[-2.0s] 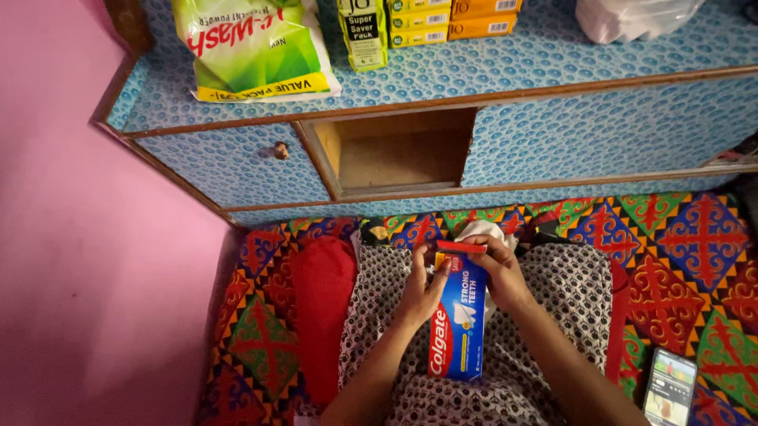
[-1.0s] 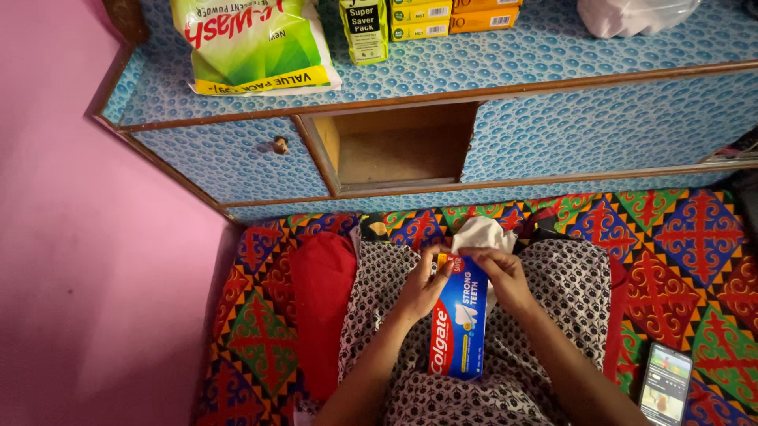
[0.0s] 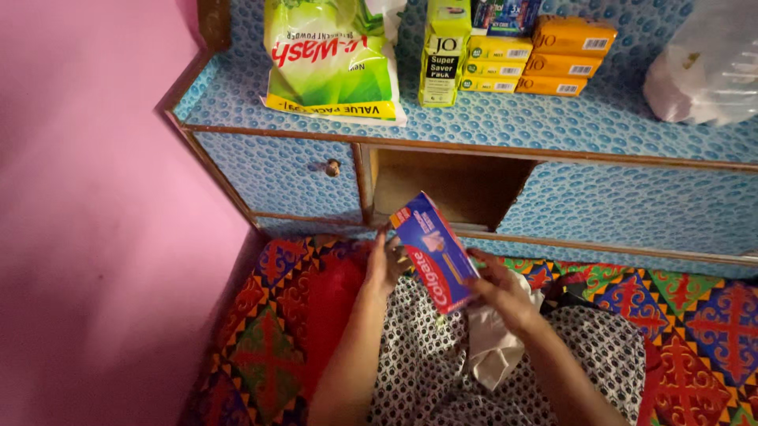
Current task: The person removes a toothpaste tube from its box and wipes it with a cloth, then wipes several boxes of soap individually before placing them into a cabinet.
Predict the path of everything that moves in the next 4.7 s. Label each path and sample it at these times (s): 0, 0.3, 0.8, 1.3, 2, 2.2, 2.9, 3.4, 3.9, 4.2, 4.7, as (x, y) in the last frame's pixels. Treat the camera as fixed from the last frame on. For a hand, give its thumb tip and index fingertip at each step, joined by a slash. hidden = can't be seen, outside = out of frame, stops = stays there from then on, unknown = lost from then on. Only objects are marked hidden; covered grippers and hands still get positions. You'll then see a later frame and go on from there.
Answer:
blue and red Colgate toothpaste box: (435, 252) (429, 208) (398, 171) (399, 168) (388, 171) (389, 171) (416, 176) (399, 173) (443, 185) stops
white cloth: (497, 337) (497, 337) (497, 337) (497, 337) (497, 337) (497, 337) (497, 337) (497, 337) (497, 337) (480, 319) (479, 328)
left hand: (384, 229)/(403, 227) (403, 231)/(407, 222) (407, 233)/(408, 226) (409, 234)/(410, 226) (411, 230)/(411, 226) (411, 235)/(412, 229) (409, 238)/(409, 234) (410, 238)/(411, 235) (405, 242)/(407, 238) (401, 249)/(396, 244) (413, 91)/(342, 62)
right hand: (468, 282)/(471, 253) (451, 212)/(457, 198) (421, 136)/(423, 132) (389, 180)/(398, 163) (383, 198)/(404, 165) (397, 219)/(414, 182) (428, 204)/(443, 184) (414, 193)/(436, 167) (437, 260)/(451, 226) (472, 307)/(493, 277) (459, 315)/(484, 280)

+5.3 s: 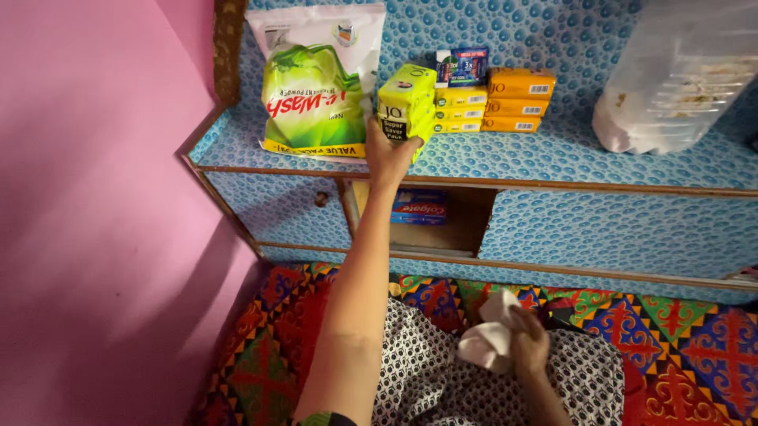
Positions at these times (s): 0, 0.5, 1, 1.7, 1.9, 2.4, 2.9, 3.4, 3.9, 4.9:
white cloth: (493, 334) (573, 181) (435, 93) (461, 99) (455, 103) (470, 110) (481, 127) (458, 105) (489, 109) (485, 113)
lime green JO soap multipack: (405, 111) (450, 124) (444, 115) (438, 103) (433, 103) (442, 110) (447, 110) (440, 95) (449, 110) (456, 113)
left hand: (417, 136)/(387, 115) (439, 154)/(437, 112) (450, 144)/(450, 105) (440, 135)/(434, 100) (441, 132)/(437, 101) (434, 136)/(433, 101) (435, 138)/(431, 99) (452, 146)/(433, 105) (465, 152)/(445, 104) (472, 152)/(430, 94)
right hand: (518, 330)/(514, 308) (614, 187)/(628, 181) (435, 110)/(443, 83) (457, 113)/(499, 75) (443, 130)/(494, 71) (450, 156)/(478, 100) (485, 128)/(489, 124) (457, 144)/(478, 100) (483, 121)/(496, 100) (480, 149)/(477, 130)

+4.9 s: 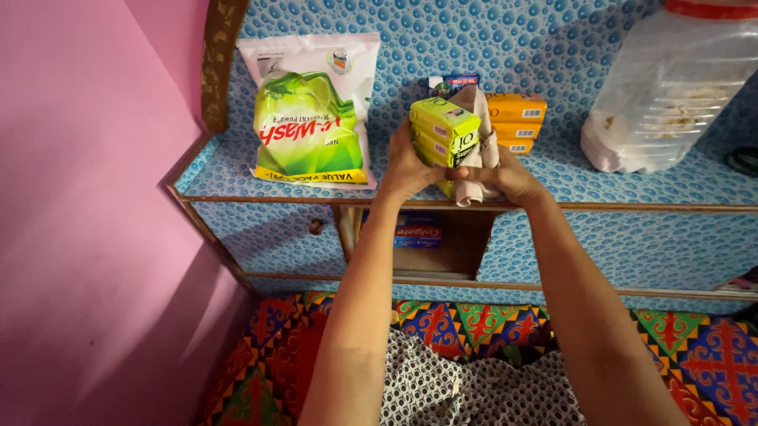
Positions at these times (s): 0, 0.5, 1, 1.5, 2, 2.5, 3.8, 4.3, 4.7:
white cloth: (476, 144) (491, 131) (477, 150) (472, 142) (442, 146) (426, 111) (451, 142) (483, 183) (456, 126)
lime green JO soap multipack: (444, 140) (435, 143) (442, 139) (438, 137) (437, 122) (445, 170) (428, 120) (445, 138) (427, 129)
left hand: (458, 172)/(414, 118) (448, 156)/(420, 129) (444, 143)/(422, 134) (433, 138)/(423, 131) (437, 148)/(424, 128) (437, 166)/(430, 141) (423, 129)/(422, 133) (424, 131)/(422, 129) (431, 139)/(428, 125)
right hand: (465, 169)/(462, 151) (477, 144)/(483, 133) (448, 165)/(463, 142) (453, 168)/(469, 146) (449, 184)/(441, 139) (406, 124)/(420, 123) (433, 179)/(444, 144) (486, 170)/(488, 168) (466, 138)/(488, 99)

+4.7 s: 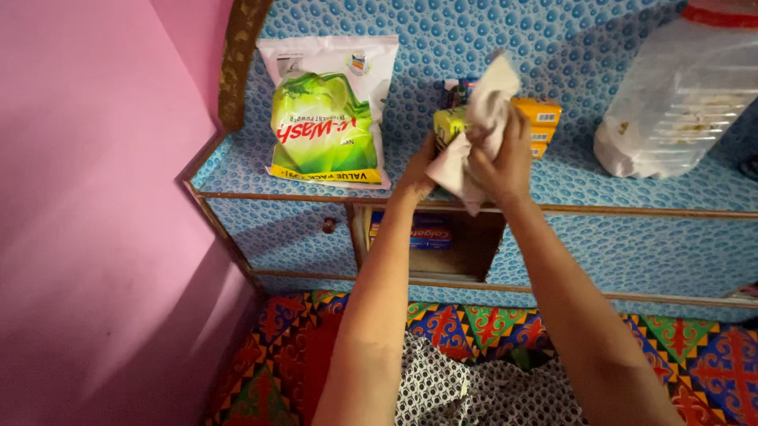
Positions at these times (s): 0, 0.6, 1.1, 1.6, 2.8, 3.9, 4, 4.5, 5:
white cloth: (481, 130) (501, 176) (485, 170) (506, 163) (485, 150) (500, 183) (504, 177) (496, 158) (496, 171)
lime green JO soap multipack: (451, 133) (471, 142) (469, 138) (473, 139) (461, 132) (474, 141) (473, 142) (475, 134) (474, 141)
right hand: (490, 143)/(514, 105) (499, 170)/(512, 158) (468, 183)/(513, 127) (509, 150)/(513, 141) (489, 119)/(494, 112) (501, 167)/(509, 156) (508, 158)/(512, 155) (471, 166)/(519, 147) (475, 182)/(496, 164)

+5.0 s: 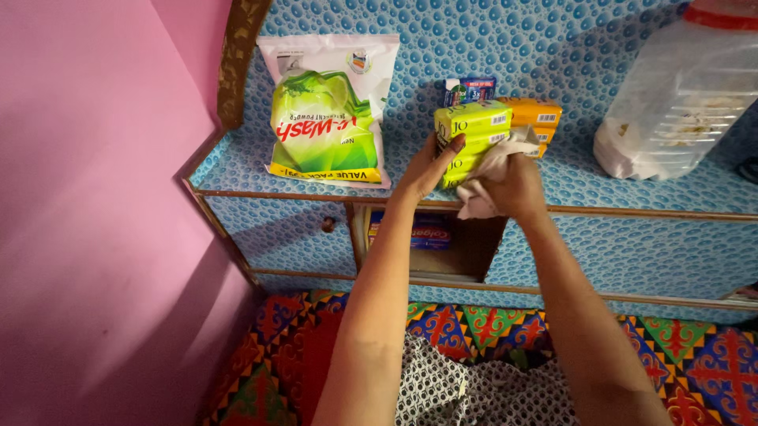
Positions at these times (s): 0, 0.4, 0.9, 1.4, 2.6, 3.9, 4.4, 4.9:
white cloth: (494, 169) (499, 170) (491, 158) (534, 143) (488, 125) (500, 180) (522, 160) (506, 173)
left hand: (460, 140)/(445, 129) (461, 141)/(445, 129) (462, 141)/(447, 130) (473, 167)/(452, 131) (471, 184)/(449, 131) (468, 176)/(448, 133) stops
right hand: (473, 181)/(493, 162) (501, 155)/(520, 138) (456, 185)/(488, 140) (533, 136)/(559, 116) (495, 96)/(498, 104) (503, 159)/(515, 148) (533, 143)/(579, 125) (492, 168)/(514, 149)

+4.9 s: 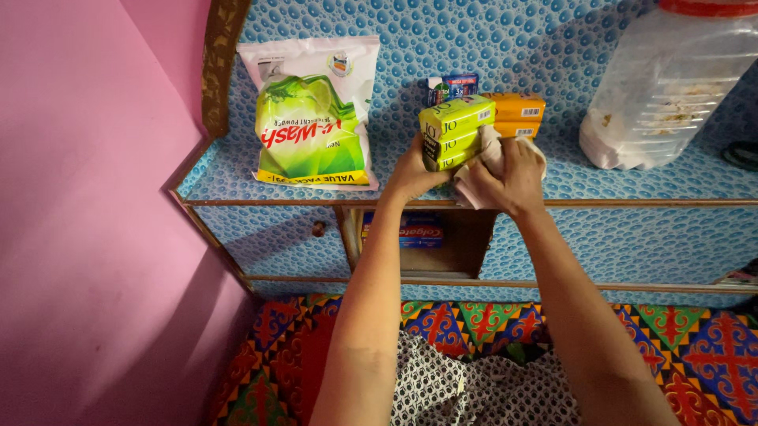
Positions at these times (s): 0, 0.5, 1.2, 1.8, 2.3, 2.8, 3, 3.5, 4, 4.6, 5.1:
white cloth: (489, 168) (482, 179) (455, 192) (524, 139) (492, 162) (501, 160) (507, 148) (482, 156) (482, 160) (485, 131) (486, 144)
left hand: (451, 172)/(432, 130) (456, 160)/(429, 134) (456, 156)/(436, 131) (456, 155)/(441, 130) (455, 154)/(441, 132) (453, 153)/(441, 131) (453, 153)/(441, 132) (450, 147)/(433, 127) (440, 139)/(430, 129) (448, 150)/(436, 136) (455, 161)/(433, 132)
right hand: (475, 164)/(496, 144) (472, 187)/(480, 164) (446, 200)/(452, 170) (516, 128)/(537, 109) (476, 170)/(486, 142) (490, 166)/(498, 139) (500, 151)/(508, 125) (442, 190)/(483, 142) (463, 183)/(473, 152) (468, 134)/(499, 106) (488, 133)/(492, 124)

